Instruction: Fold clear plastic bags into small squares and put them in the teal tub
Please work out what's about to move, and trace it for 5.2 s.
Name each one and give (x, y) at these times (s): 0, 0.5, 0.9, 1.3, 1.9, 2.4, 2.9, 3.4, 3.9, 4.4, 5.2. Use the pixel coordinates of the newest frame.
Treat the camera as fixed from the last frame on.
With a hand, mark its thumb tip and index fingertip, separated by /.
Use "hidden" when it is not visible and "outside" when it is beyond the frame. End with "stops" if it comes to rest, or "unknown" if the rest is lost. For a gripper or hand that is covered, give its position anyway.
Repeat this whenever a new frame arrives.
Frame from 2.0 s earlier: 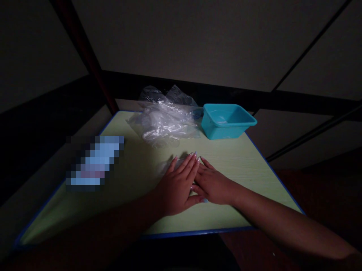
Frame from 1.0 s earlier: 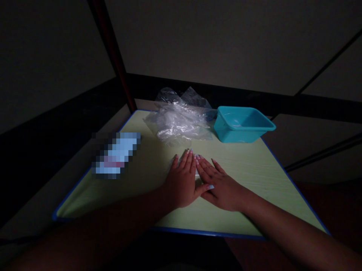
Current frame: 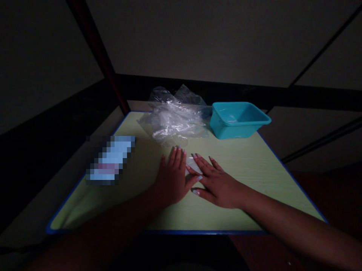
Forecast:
small folded clear plastic bag: (189, 166) (193, 170) (195, 169) (190, 164) (189, 165) (183, 164) (184, 165) (195, 165) (194, 166) (192, 166) (193, 158)
left hand: (197, 174)/(185, 152) (199, 180)/(197, 155) (199, 182)/(195, 158) (191, 175)/(188, 156) (184, 161)/(176, 144) (224, 171)/(223, 153) (178, 175)/(179, 154) (186, 179)/(191, 156) (185, 188)/(191, 165) (186, 184)/(191, 159) (182, 157)/(183, 159)
right hand: (195, 192)/(187, 169) (194, 197)/(187, 169) (195, 190)/(194, 156) (193, 197)/(193, 158) (193, 197)/(195, 159) (192, 195)/(183, 166) (192, 195)/(193, 159) (210, 175)/(202, 163) (211, 185)/(203, 180) (207, 185)/(199, 180) (218, 157)/(207, 154)

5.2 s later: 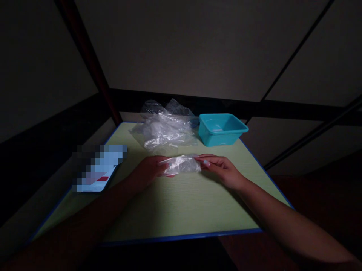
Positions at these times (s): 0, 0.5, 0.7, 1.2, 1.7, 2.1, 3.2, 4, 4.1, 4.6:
left hand: (172, 164)/(174, 166) (172, 166)/(172, 154) (182, 181)/(185, 160) (174, 169)/(176, 156) (170, 165)/(175, 158) (172, 168)/(175, 159) (176, 165)/(178, 163) (171, 163)/(178, 161) (169, 164)/(178, 161) (187, 190)/(191, 163)
right hand: (204, 163)/(195, 160) (198, 162)/(195, 170) (198, 163)/(197, 172) (196, 181)/(190, 179) (195, 187)/(188, 183) (196, 184)/(186, 177) (195, 182)/(186, 173) (189, 196)/(177, 174) (188, 199)/(176, 175) (187, 206)/(175, 175)

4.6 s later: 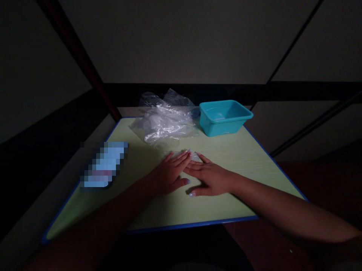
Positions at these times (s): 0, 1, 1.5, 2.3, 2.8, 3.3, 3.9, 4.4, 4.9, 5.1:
small folded clear plastic bag: (186, 157) (187, 159) (185, 160) (178, 159) (184, 160) (182, 159) (186, 160) (184, 164) (186, 164) (188, 165)
left hand: (190, 181)/(193, 154) (193, 183)/(192, 159) (195, 181)/(187, 155) (180, 168)/(167, 151) (187, 172)/(186, 155) (178, 165)/(175, 148) (181, 171)/(181, 153) (185, 175)/(185, 158) (180, 172)/(189, 161) (182, 175)/(191, 161)
right hand: (191, 197)/(177, 167) (192, 187)/(184, 163) (190, 192)/(185, 156) (189, 194)/(184, 161) (190, 192)/(185, 158) (198, 174)/(189, 157) (202, 174)/(195, 171) (198, 188)/(190, 180) (198, 172)/(190, 160) (194, 172)/(185, 163)

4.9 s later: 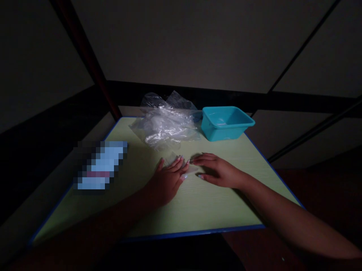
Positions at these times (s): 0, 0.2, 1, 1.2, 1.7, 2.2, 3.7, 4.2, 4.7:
small folded clear plastic bag: (188, 168) (189, 169) (186, 171) (186, 171) (183, 167) (181, 167) (183, 168) (181, 167) (180, 163)
left hand: (181, 176)/(190, 165) (183, 179)/(192, 165) (184, 183)/(185, 177) (181, 181)/(181, 182) (179, 175)/(178, 171) (177, 174)/(178, 156) (177, 173)/(184, 162) (180, 175)/(182, 161) (191, 195)/(192, 168)
right hand: (200, 177)/(192, 165) (196, 177)/(187, 167) (195, 177)/(189, 177) (195, 177)/(190, 177) (194, 171)/(190, 156) (193, 177)/(190, 173) (193, 184)/(186, 171) (194, 202)/(183, 169) (195, 203)/(182, 178)

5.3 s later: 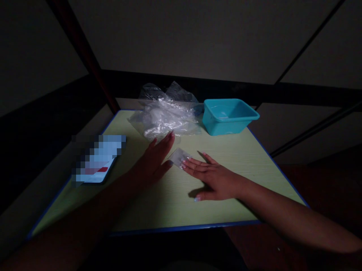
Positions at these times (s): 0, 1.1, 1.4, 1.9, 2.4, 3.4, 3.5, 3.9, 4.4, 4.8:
left hand: (174, 164)/(176, 135) (193, 181)/(189, 156) (191, 178)/(189, 155) (188, 170)/(185, 152) (187, 170)/(187, 153) (190, 175)/(191, 160) (190, 176)/(191, 160) (182, 159)/(183, 142) (182, 163)/(180, 147) (195, 185)/(196, 157)
right hand: (195, 201)/(181, 167) (192, 207)/(181, 166) (193, 206)/(181, 166) (192, 208)/(182, 168) (191, 195)/(185, 156) (190, 180)/(186, 151) (190, 180)/(185, 152) (189, 184)/(181, 156) (187, 192)/(177, 167) (188, 197)/(176, 169)

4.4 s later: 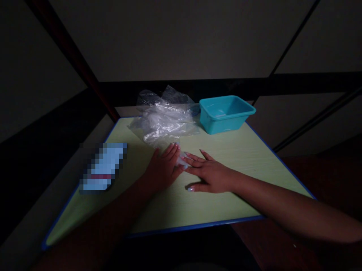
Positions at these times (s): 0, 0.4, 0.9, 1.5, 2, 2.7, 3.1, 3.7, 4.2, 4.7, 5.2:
left hand: (182, 164)/(180, 148) (196, 185)/(196, 157) (189, 177)/(192, 157) (188, 172)/(189, 155) (187, 170)/(186, 153) (182, 164)/(182, 149) (177, 161)/(169, 145) (175, 156)/(180, 146) (163, 145)/(180, 148) (169, 148)/(183, 154) (180, 163)/(186, 157)
right hand: (189, 192)/(178, 168) (191, 196)/(177, 170) (196, 203)/(182, 173) (195, 200)/(183, 171) (194, 199)/(181, 170) (192, 191)/(183, 166) (192, 192)/(182, 164) (196, 180)/(187, 163) (196, 184)/(186, 170) (195, 186)/(187, 168) (193, 186)/(185, 168)

